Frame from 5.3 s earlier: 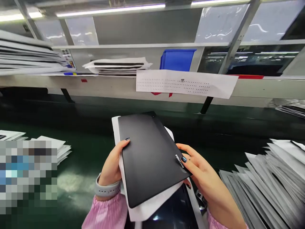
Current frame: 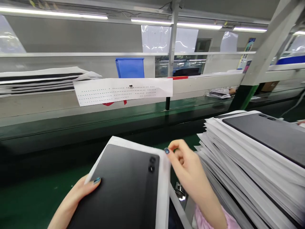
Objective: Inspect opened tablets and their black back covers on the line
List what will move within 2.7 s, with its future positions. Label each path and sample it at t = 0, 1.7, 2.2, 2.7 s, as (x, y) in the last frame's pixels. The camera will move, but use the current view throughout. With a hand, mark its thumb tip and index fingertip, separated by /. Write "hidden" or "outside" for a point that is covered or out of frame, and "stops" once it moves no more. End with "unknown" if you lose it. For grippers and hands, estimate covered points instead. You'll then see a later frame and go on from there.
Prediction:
black tablet housing with blue inner panel: (122, 194) (126, 162) (126, 168) (127, 166)
white protective sheet: (163, 178) hidden (97, 211) (92, 214)
right hand: (167, 150)/(171, 160) (137, 191)/(128, 177) (147, 154)/(155, 167) (151, 156)/(155, 170)

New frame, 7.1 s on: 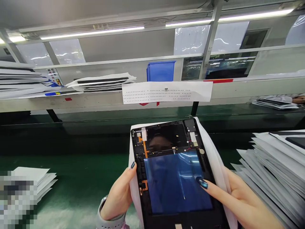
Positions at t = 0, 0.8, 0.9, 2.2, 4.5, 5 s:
black tablet housing with blue inner panel: (174, 178) (172, 182) (172, 185) outside outside outside
white protective sheet: (213, 162) (209, 167) (205, 164) outside outside outside
black tablet back cover with logo: (295, 141) (295, 141) (295, 141) (295, 141) outside (158, 170)
white protective sheet: (281, 138) (281, 138) (281, 138) (281, 138) hidden (234, 210)
left hand: (137, 163)/(146, 159) (133, 156)/(134, 148) (130, 153)/(133, 149) (143, 180)/(145, 166) unknown

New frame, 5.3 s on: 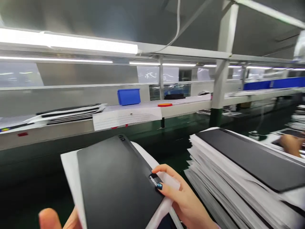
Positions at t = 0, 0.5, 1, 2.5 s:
black tablet back cover with logo: (117, 184) (133, 192) (153, 173) (148, 197)
white protective sheet: (71, 181) (99, 176) (165, 228) (117, 216)
right hand: (158, 187)/(155, 174) (150, 171)/(146, 172) (160, 160)/(157, 160) (151, 166)/(151, 173)

